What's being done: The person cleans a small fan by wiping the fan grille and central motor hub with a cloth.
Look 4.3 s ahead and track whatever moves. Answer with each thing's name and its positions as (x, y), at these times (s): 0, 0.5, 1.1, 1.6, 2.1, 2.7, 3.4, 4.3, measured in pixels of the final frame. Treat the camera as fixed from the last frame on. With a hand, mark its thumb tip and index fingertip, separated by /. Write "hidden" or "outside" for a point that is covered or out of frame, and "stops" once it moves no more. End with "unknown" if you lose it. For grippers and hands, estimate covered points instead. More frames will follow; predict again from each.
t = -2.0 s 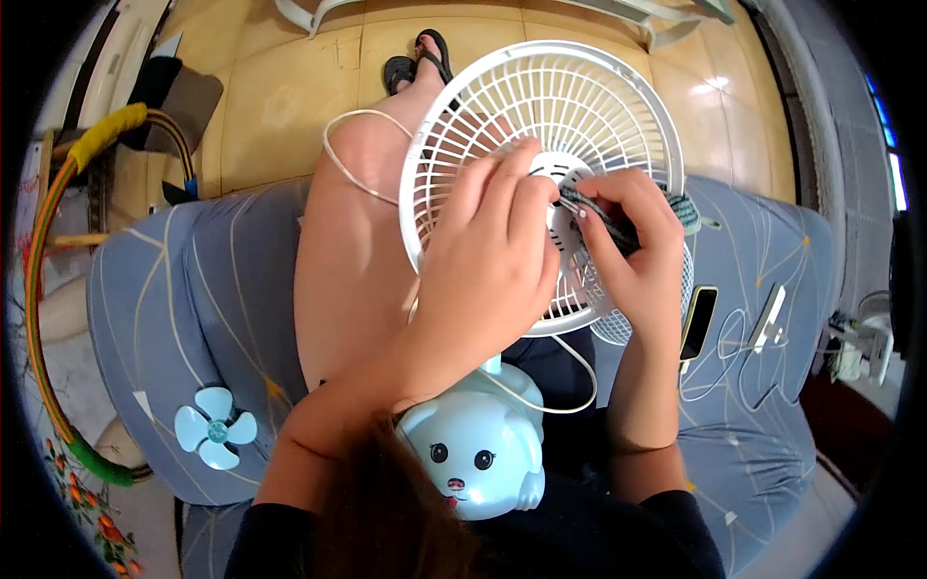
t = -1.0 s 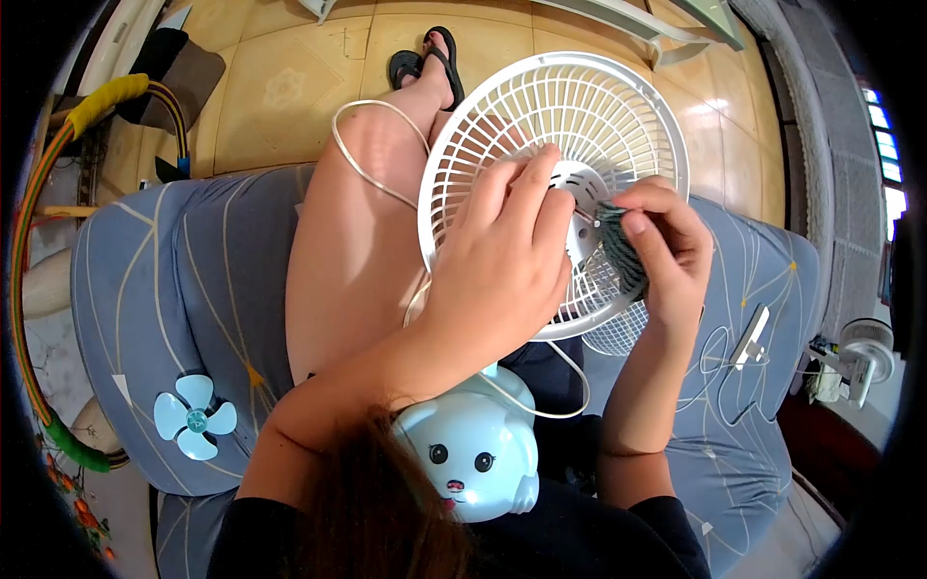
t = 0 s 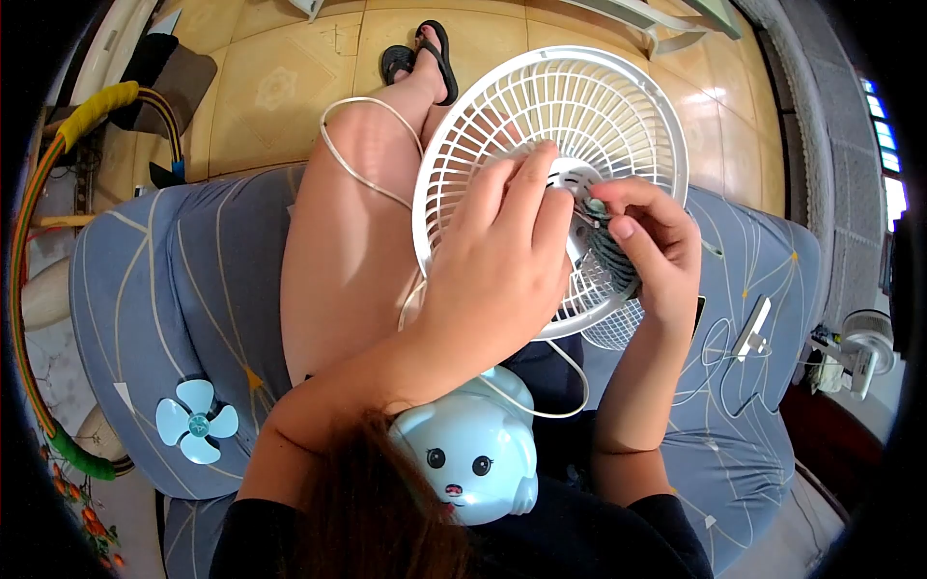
small fan with white grille and blue dog-shaped base: (572, 226) (578, 232) (580, 231) (571, 226) (551, 215) (561, 219) (561, 212) (574, 227)
green striped cloth: (614, 252) (619, 257) (631, 230) (649, 234) (627, 210) (658, 231) (621, 185) (656, 239)
left hand: (547, 237)/(557, 202) (553, 242)/(565, 202) (561, 241)/(577, 190) (547, 239)/(566, 174) (525, 224)/(538, 165) (536, 229)/(551, 167) (540, 232)/(549, 160) (548, 242)/(569, 178)
right hand: (609, 222)/(594, 202) (615, 226)/(598, 227) (601, 200)/(607, 189) (578, 261)/(591, 244) (588, 194)/(600, 178) (585, 253)/(598, 238) (585, 158)/(596, 145) (602, 255)/(615, 250)

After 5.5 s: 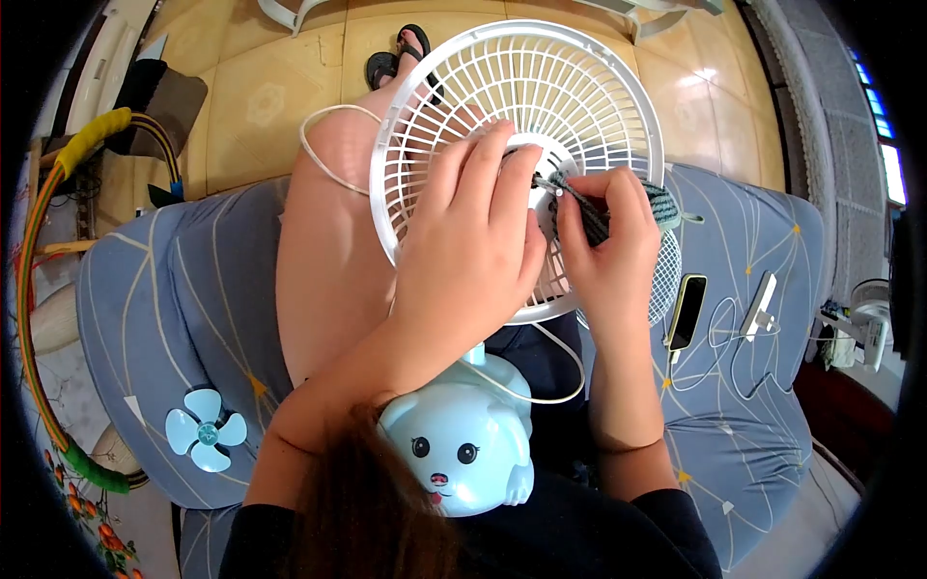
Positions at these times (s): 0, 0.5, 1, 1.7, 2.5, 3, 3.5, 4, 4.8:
green striped cloth: (616, 210) (627, 222) (627, 225) (632, 222) (624, 232) (609, 228) (623, 227) (607, 228) (625, 213)
left hand: (520, 221)/(529, 152) (510, 227)/(530, 156) (519, 232)/(538, 160) (526, 232)/(539, 159) (512, 225)/(534, 160) (511, 223)/(533, 157) (510, 225)/(532, 159) (505, 224)/(527, 158) (494, 225)/(515, 155)
right hand: (562, 202)/(578, 194) (546, 259)/(560, 244) (555, 251)/(570, 241) (565, 246)/(581, 236) (546, 278)/(561, 267) (574, 216)/(590, 207) (548, 270)/(560, 261) (558, 222)/(570, 210) (526, 236)/(538, 223)

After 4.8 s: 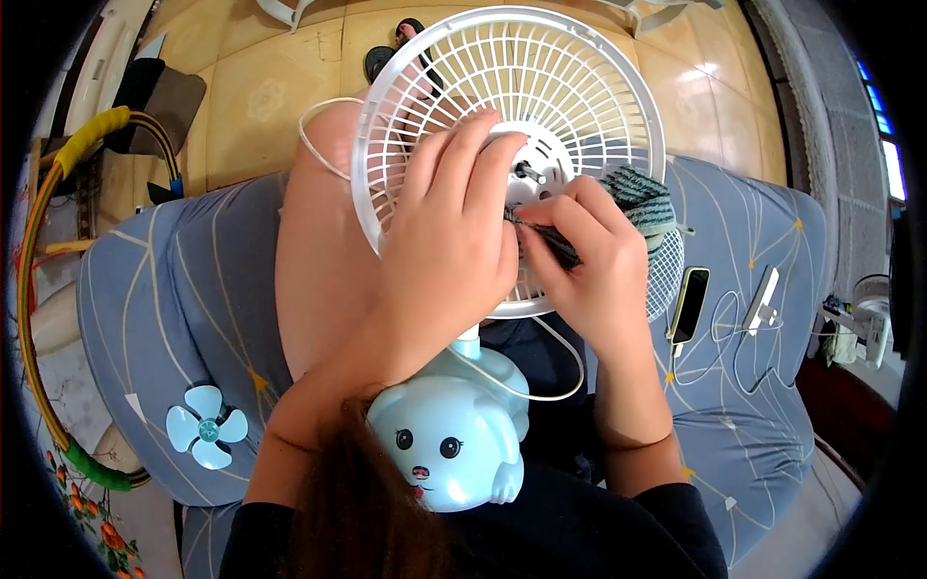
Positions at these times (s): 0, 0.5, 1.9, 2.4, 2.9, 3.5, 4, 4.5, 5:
small fan with white grille and blue dog-shaped base: (521, 193) (528, 194) (537, 191) (535, 190) (535, 191) (544, 195) stops
green striped cloth: (626, 201) (630, 200) (613, 211) (602, 209) (602, 197) (606, 187) (604, 210) stops
left hand: (493, 215)/(513, 143) (510, 213)/(525, 143) (524, 214)/(546, 151) (518, 214)/(545, 152) (522, 215)/(542, 151) (533, 219)/(550, 154) (530, 210)/(561, 150) (532, 216)/(552, 148) (531, 217)/(547, 147)
right hand: (526, 225)/(538, 211) (540, 216)/(548, 201) (581, 185)/(596, 181) (555, 194)/(570, 184) (564, 174)/(575, 162) (575, 163)/(590, 156) (566, 188)/(578, 181) (558, 210)/(567, 197) (557, 208)/(567, 196)

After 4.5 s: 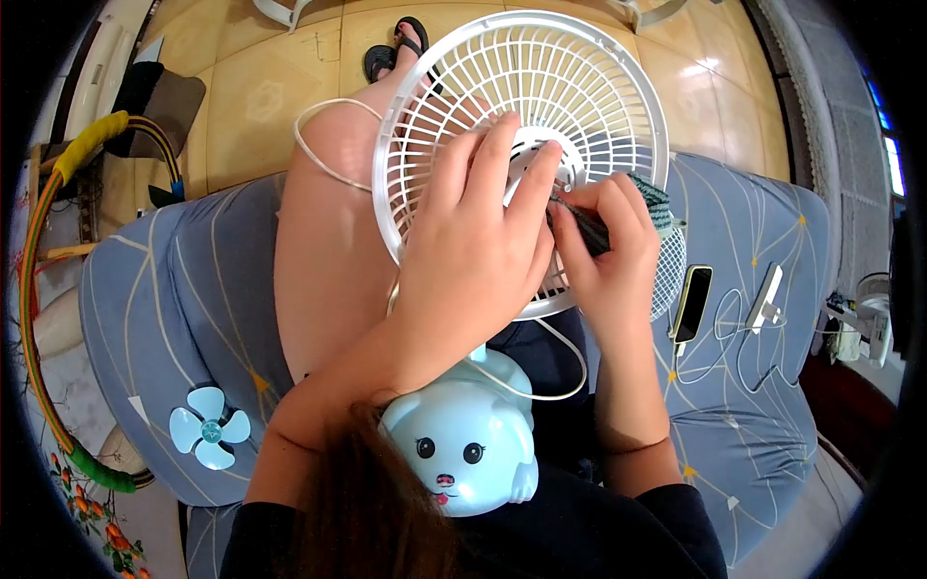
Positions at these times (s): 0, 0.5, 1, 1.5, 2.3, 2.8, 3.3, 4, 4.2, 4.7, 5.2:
green striped cloth: (608, 217) (607, 217) (601, 192) (602, 218) (621, 210) (616, 213) (624, 211) (615, 217) (626, 210) (612, 216) (622, 210)
right hand: (557, 210)/(567, 197) (557, 209)/(567, 196) (564, 164)/(573, 154) (561, 200)/(573, 193) (560, 216)/(574, 208) (584, 184)/(595, 182) (560, 221)/(575, 210) (582, 196)/(596, 194) (563, 220)/(577, 211) (578, 196)/(590, 195) (561, 218)/(576, 212)

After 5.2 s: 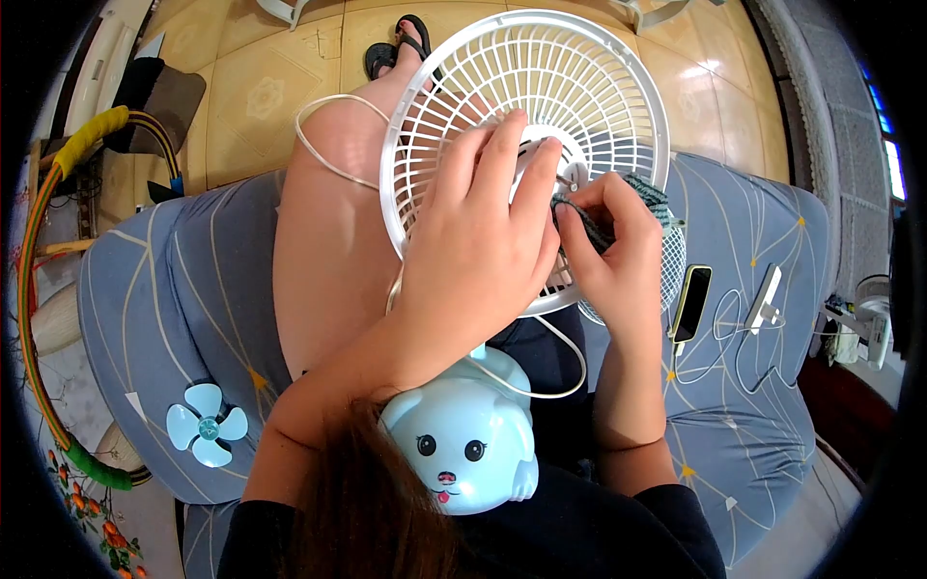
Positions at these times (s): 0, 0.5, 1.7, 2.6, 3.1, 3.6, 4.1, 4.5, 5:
green striped cloth: (623, 207) (610, 216) (613, 217) (610, 220) (630, 210) (609, 186) (608, 206) (633, 206) (633, 213)
right hand: (561, 215)/(577, 209) (563, 207)/(577, 198) (567, 211)/(581, 206) (570, 203)/(586, 198) (543, 247)/(559, 236) (575, 160)/(591, 160) (589, 172)/(601, 176) (568, 232)/(584, 229) (564, 250)/(575, 243)

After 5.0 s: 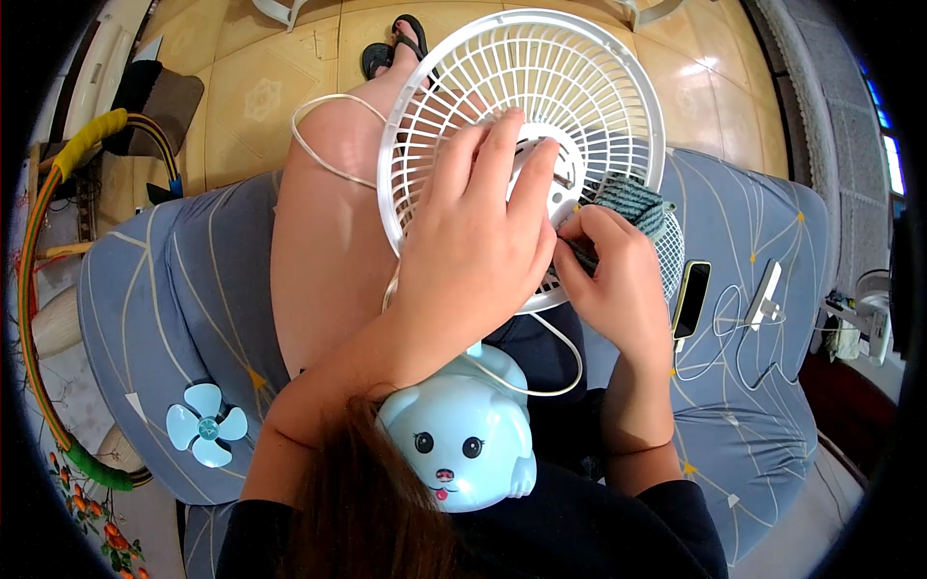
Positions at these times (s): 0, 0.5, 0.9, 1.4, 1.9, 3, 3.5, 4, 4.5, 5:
right hand: (560, 245)/(571, 238) (557, 256)/(570, 251) (557, 263)/(568, 258) (558, 266)/(566, 262) (548, 258)/(557, 245) (546, 232)/(562, 226) (552, 212)/(568, 211) (545, 225)/(563, 221) (542, 225)/(562, 220) (533, 240)/(553, 233)

